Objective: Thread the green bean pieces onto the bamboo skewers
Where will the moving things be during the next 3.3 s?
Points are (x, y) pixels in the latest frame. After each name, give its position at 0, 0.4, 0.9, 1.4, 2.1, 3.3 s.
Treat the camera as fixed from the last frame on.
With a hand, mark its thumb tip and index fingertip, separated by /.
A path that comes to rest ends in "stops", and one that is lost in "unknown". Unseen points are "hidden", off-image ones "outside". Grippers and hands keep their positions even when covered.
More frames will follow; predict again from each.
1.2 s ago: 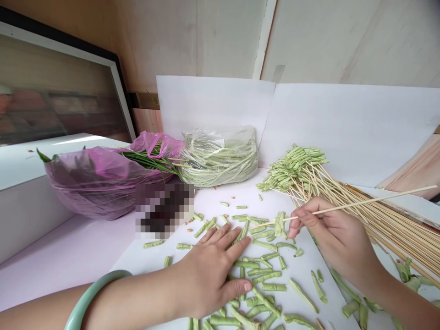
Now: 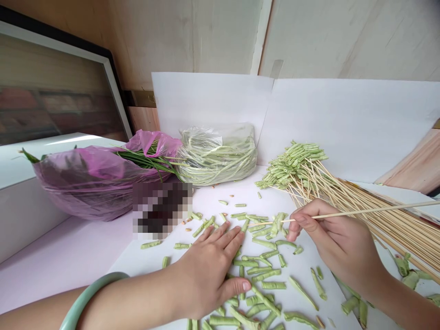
bamboo skewer with green bean pieces: (344, 214) (344, 206) (337, 203) (325, 201) (351, 207) (333, 231)
short green bean piece: (245, 225) (245, 225) (245, 225) (245, 225) (239, 214) (236, 231)
right hand: (297, 213)/(297, 231) (294, 209)/(295, 231) (291, 208)/(293, 228) (282, 207)/(289, 228) (320, 201)/(316, 214) (335, 223)/(333, 242)

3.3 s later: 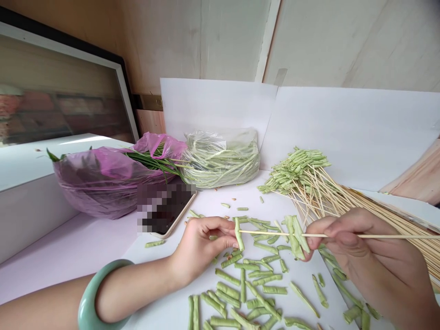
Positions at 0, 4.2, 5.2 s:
bamboo skewer with green bean pieces: (333, 236) hidden (337, 218)
left hand: (243, 241)/(242, 234) (246, 247)/(239, 260) (261, 298)/(243, 305)

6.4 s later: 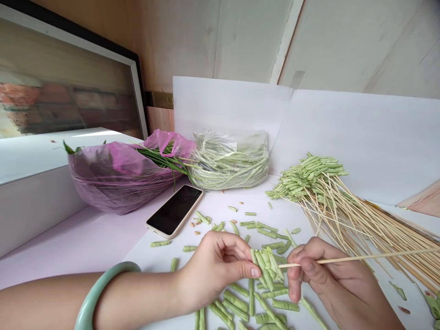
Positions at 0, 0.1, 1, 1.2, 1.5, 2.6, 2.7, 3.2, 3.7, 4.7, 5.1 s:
bamboo skewer with green bean pieces: (347, 259) (335, 256) (359, 223) (360, 222) (359, 222) (332, 197) (322, 191) (294, 179) (297, 179) (289, 187) (290, 187)
short green bean piece: hidden hidden hidden hidden hidden hidden hidden hidden (251, 237) (242, 241) (241, 241)
left hand: (268, 276)/(254, 266) (268, 273)/(254, 267) (253, 243)/(245, 239) (254, 244)/(246, 241) (255, 245)/(246, 242) (256, 246)/(248, 244) (256, 246)/(248, 244) (256, 244)/(249, 244) (252, 241)/(247, 241) (257, 242)/(249, 249) (255, 242)/(249, 248)
right hand: (299, 253)/(297, 278) (299, 250)/(295, 271) (327, 219)/(325, 243) (325, 217)/(323, 237) (322, 218)/(322, 241) (301, 207)/(312, 228) (295, 201)/(306, 222) (277, 187)/(290, 204) (280, 183)/(292, 198) (278, 179)/(287, 195) (279, 179)/(286, 196)

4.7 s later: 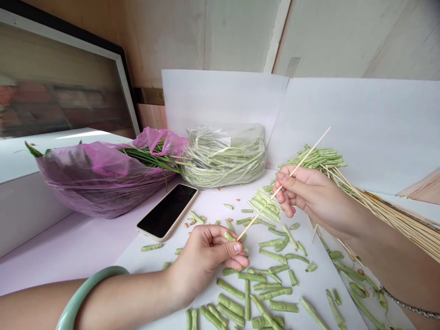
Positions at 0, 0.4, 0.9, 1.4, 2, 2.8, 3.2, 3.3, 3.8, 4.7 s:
bamboo skewer with green bean pieces: (283, 183) (284, 183) (284, 183) (283, 184) (284, 187) (282, 188) (284, 187) (284, 187) (281, 190) (282, 193)
short green bean piece: (235, 243) (234, 242) (234, 242) (235, 244) (236, 246) (237, 247) (237, 247) (237, 247) (238, 249) (242, 257)
left hand: (251, 244)/(243, 250) (249, 244)/(243, 249) (250, 245)/(243, 249) (250, 245)/(244, 251) (251, 248)/(245, 253) (251, 250)/(246, 255) (251, 251)/(246, 255) (251, 250)/(246, 255) (251, 253)/(246, 258) (255, 261)/(251, 267)
right hand: (272, 174)/(282, 191) (272, 175)/(281, 193) (270, 176)/(279, 194) (272, 177)/(281, 193) (274, 184)/(284, 195) (272, 189)/(285, 198) (270, 189)/(286, 200) (270, 188)/(287, 202) (268, 191)/(279, 200) (276, 190)/(280, 201)

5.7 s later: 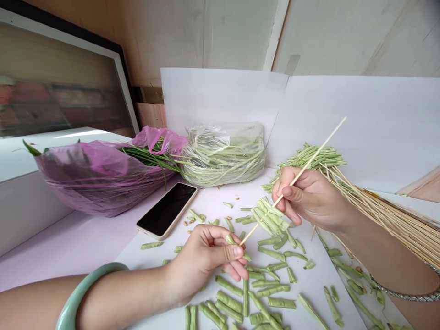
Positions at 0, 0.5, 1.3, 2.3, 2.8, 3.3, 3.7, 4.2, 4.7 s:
bamboo skewer with green bean pieces: (292, 182) (286, 190) (264, 210) (261, 207) (310, 176) (321, 176) (316, 179) (317, 178) (320, 177)
left hand: (250, 250)/(245, 256) (252, 253)/(247, 259) (252, 249)/(247, 256) (250, 242)/(246, 252) (239, 228)/(241, 236) (239, 229)/(234, 234) stops
right hand: (278, 191)/(286, 200) (260, 199)/(277, 214) (249, 215)/(270, 222) (275, 169)/(275, 183) (326, 140)/(329, 157) (322, 158)/(320, 177) (316, 161)/(315, 182) (319, 160)/(315, 180) (320, 158)/(317, 178)

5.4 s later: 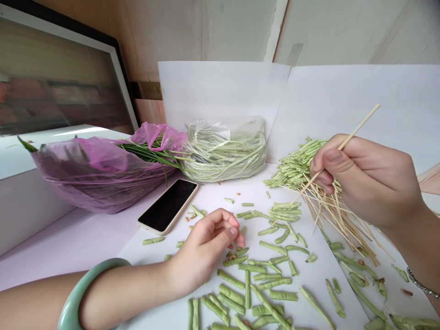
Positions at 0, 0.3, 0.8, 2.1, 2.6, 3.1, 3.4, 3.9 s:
bamboo skewer with green bean pieces: (322, 171) (322, 170) (326, 169) (326, 170) (323, 172) (325, 172) (333, 169) (328, 172)
left hand: (242, 224)/(238, 230) (242, 225)/(238, 231) (242, 224)/(238, 231) (246, 226)/(239, 233) (245, 227)/(239, 233) (248, 236)/(250, 237) (268, 238)/(270, 231) (273, 239)/(269, 232)
right hand: (324, 151)/(320, 173) (320, 151)/(317, 173) (325, 151)/(324, 175) (323, 153)/(322, 179) (319, 155)/(319, 181) (321, 156)/(322, 180) (327, 152)/(326, 178) (325, 155)/(325, 182)

